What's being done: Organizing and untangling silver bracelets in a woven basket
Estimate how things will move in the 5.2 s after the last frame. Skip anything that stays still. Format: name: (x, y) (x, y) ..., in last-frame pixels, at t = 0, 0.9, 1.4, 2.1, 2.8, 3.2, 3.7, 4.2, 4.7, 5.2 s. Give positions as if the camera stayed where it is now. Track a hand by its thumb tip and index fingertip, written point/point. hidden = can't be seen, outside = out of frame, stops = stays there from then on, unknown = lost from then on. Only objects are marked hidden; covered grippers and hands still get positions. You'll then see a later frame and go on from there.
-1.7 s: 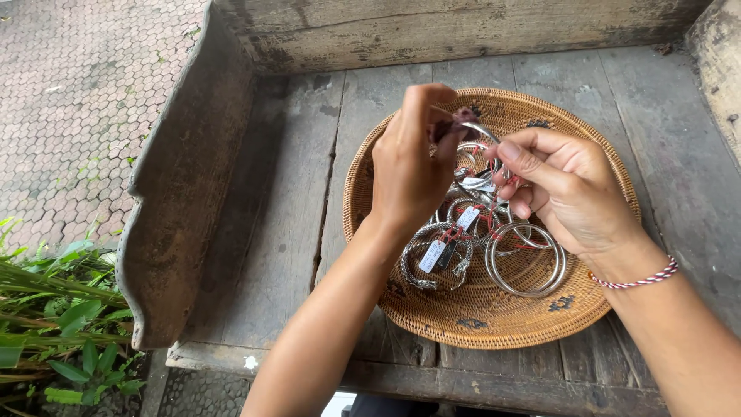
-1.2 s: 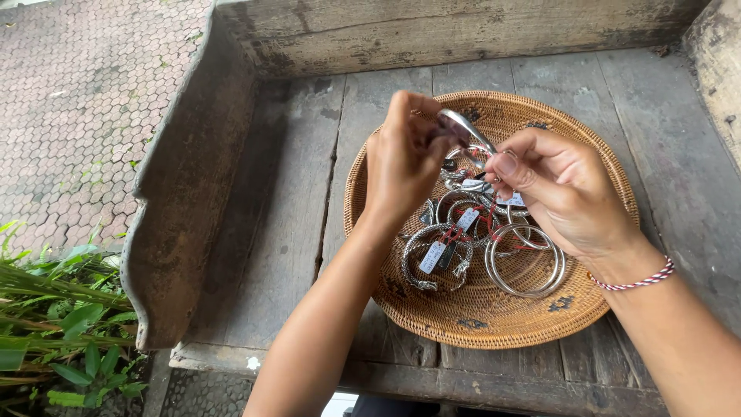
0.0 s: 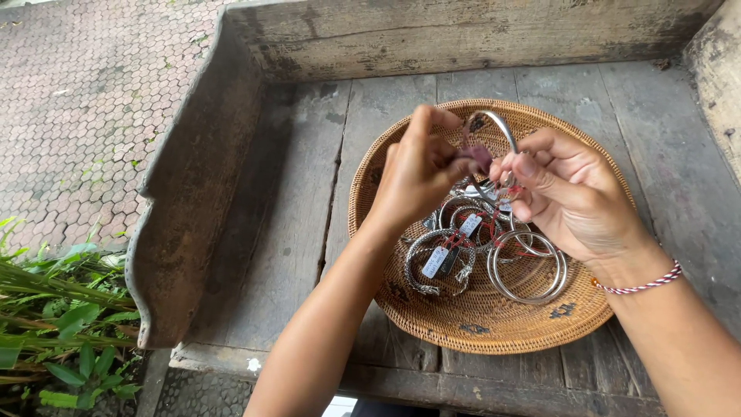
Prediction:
smooth silver bangle: (491, 148) (527, 142) (524, 135) (494, 159) (500, 157) (494, 163) (500, 190) (507, 186) (508, 182) (492, 202)
small purple polishing cloth: (474, 156) (506, 142) (498, 175) (475, 133) (475, 166) (482, 171) (492, 164) (471, 168) (465, 129) (515, 142)
left hand: (478, 167)/(456, 129) (491, 151)/(496, 151) (471, 179)/(486, 177) (457, 135)/(463, 122) (479, 156)/(476, 166) (482, 165)/(476, 159) (485, 155)/(490, 148) (474, 165)/(473, 161) (458, 124)/(456, 122) (496, 149)/(494, 145)
right hand: (521, 172)/(524, 148) (530, 137)/(532, 134) (563, 118)/(559, 121) (515, 157)/(514, 155) (522, 185)/(517, 185) (509, 192)/(505, 192) (518, 162)/(514, 164) (505, 157)/(501, 124) (511, 148)/(503, 141) (496, 173)/(496, 176)

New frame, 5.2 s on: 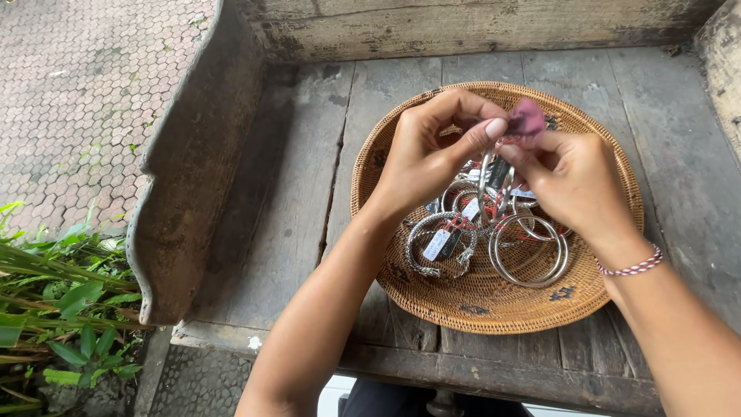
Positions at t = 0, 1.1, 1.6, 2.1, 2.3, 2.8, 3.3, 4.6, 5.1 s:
smooth silver bangle: (496, 185) (550, 150) (532, 178) (468, 210) (468, 210) (468, 210) hidden (501, 229) (501, 249)
small purple polishing cloth: (523, 120) hidden hidden (428, 86) (431, 113) (495, 95) (495, 138) hidden hidden
patterned silver cuff: hidden hidden hidden (450, 98) (483, 132) (521, 123) (507, 148) (569, 94) (549, 102)
left hand: (503, 128)/(502, 124) (457, 165)/(441, 178) (455, 157)/(464, 147) (441, 103)/(431, 95) (459, 107)/(458, 107) (469, 115)/(497, 88) (480, 128)/(506, 116) (491, 210)/(499, 204) (470, 181)/(471, 188)
right hand: (501, 157)/(501, 159) (528, 123)/(520, 124) (516, 144)/(504, 135) (500, 176)/(482, 171) (502, 176)/(497, 129) (547, 136)/(524, 82) (529, 158)/(496, 112) (540, 116)/(532, 100) (524, 122)/(506, 116)

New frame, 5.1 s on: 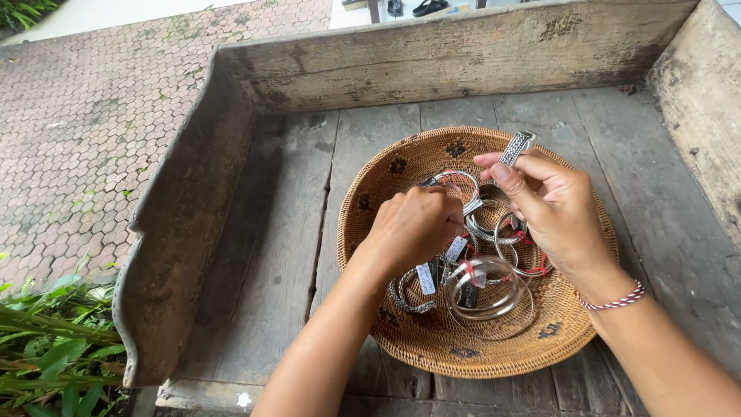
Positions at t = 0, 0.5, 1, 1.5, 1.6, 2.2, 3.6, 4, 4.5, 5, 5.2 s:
patterned silver cuff: (515, 151) (518, 158) (496, 172) (515, 163) (514, 158) (487, 191) (496, 194) (486, 199) stops
price tags on red string: hidden hidden hidden hidden hidden (454, 189) (486, 177) (479, 166) (490, 173) stops
left hand: (452, 222)/(453, 229) (435, 222)/(455, 218) (475, 179)/(481, 162) (430, 230)/(438, 226) (413, 196)/(431, 184) (458, 163)/(453, 165) (464, 190)/(495, 175) (474, 175)/(471, 172) (475, 177)/(490, 162) (476, 175)/(483, 166) (479, 175)/(484, 165)
right hand: (495, 169)/(478, 163) (503, 164)/(488, 162) (476, 195)/(469, 177) (491, 177)/(490, 151) (509, 171)/(499, 141) (478, 204)/(473, 172) (531, 145)/(541, 145) (514, 156)/(526, 154) stops

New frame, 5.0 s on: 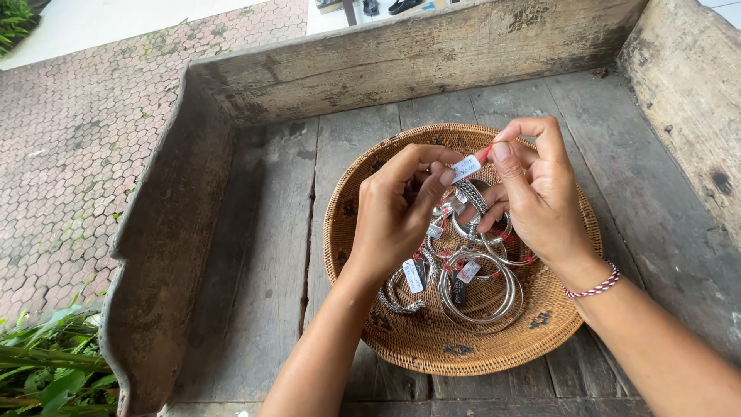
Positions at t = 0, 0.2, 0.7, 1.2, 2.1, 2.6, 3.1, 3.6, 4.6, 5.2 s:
small purple polishing cloth: hidden hidden hidden hidden (423, 194) (425, 202) (392, 169) (448, 169) (452, 180) (453, 179)
patterned silver cuff: (469, 197) (468, 196) (469, 197) (466, 209) (457, 197) (470, 139) (471, 152) (478, 159) (468, 163) (466, 164)
price tags on red string: (467, 167) (468, 166) (468, 167) (464, 169) (457, 173) (469, 168) (477, 195) (482, 205) (493, 208) (493, 210)
left hand: (451, 173)/(457, 164) (454, 173)/(458, 163) (451, 172)/(458, 163) (459, 183)/(461, 170) (448, 178)/(454, 167) (468, 188)/(476, 184) (395, 175)/(397, 152) (437, 177)/(451, 167) (431, 193)/(447, 187) (422, 192)/(444, 186)
right hand: (496, 147)/(506, 144) (493, 150)/(502, 145) (492, 151)/(502, 146) (468, 174)/(470, 155) (458, 195)/(466, 147) (484, 158)/(485, 122) (507, 147)/(496, 157) (503, 155)/(501, 181) (498, 148)/(489, 172) (498, 149)/(490, 174)

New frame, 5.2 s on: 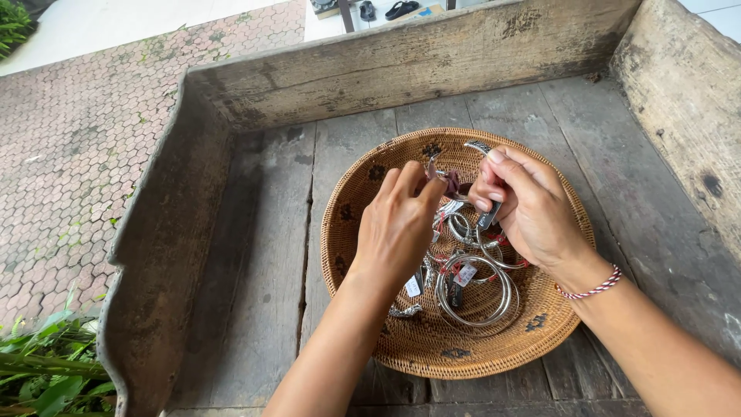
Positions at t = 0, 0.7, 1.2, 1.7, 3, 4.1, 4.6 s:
small purple polishing cloth: (448, 183) (452, 182) (461, 188) (447, 186) (422, 167) (413, 176) (418, 180)
patterned silver cuff: (461, 169) (464, 167) (469, 165) (458, 175) (446, 188) (437, 183) (440, 181)
price tags on red string: (487, 214) (489, 215) (488, 219) (479, 227) (467, 236) (454, 227) (457, 228)
left hand: (417, 197)/(439, 191) (419, 193)/(441, 187) (456, 203)/(455, 197) (438, 195)/(438, 191) (418, 179)/(413, 181) (421, 184)/(410, 175) (422, 186)/(418, 172)
right hand: (492, 154)/(485, 178) (494, 152)/(486, 176) (486, 160)/(479, 187) (475, 172)/(466, 201) (467, 180)/(455, 208) (454, 187)/(444, 216) (456, 183)/(446, 214)

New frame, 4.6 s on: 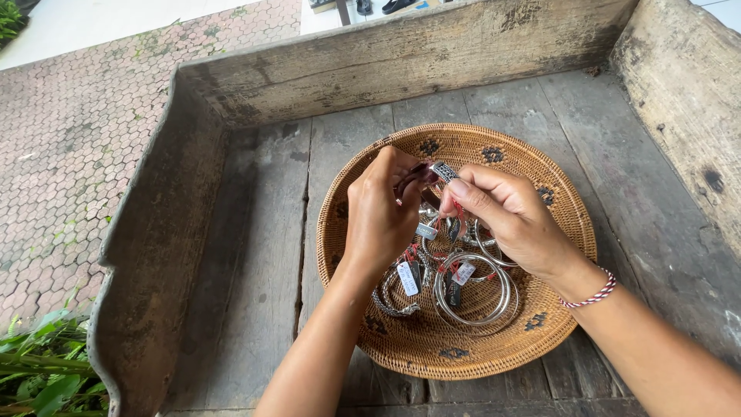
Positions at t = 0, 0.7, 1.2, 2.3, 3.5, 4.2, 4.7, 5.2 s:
small purple polishing cloth: (415, 176) (397, 166) (410, 167) (416, 193) (439, 203) (441, 208) (452, 206) (454, 215)
patterned silver cuff: (438, 177) (428, 181) (429, 195) (437, 215) (444, 226) (447, 217) (453, 207) (446, 214)
price tags on red string: (455, 225) (447, 219) (440, 239) (422, 242) (451, 267) (446, 257) (447, 254) hidden
left hand: (419, 183)/(414, 168) (401, 173)/(397, 165) (405, 176)/(399, 171) (419, 198)/(435, 186) (412, 213)/(417, 198) (441, 220)/(419, 194) (452, 216)/(445, 219) (451, 224)/(426, 219)
right hand: (453, 179)/(444, 211) (449, 188)/(439, 208) (436, 209)/(432, 223) (445, 208)/(440, 178) (463, 261)/(444, 180) (466, 275)/(441, 178) (458, 258)/(449, 163) (458, 271)/(441, 179)

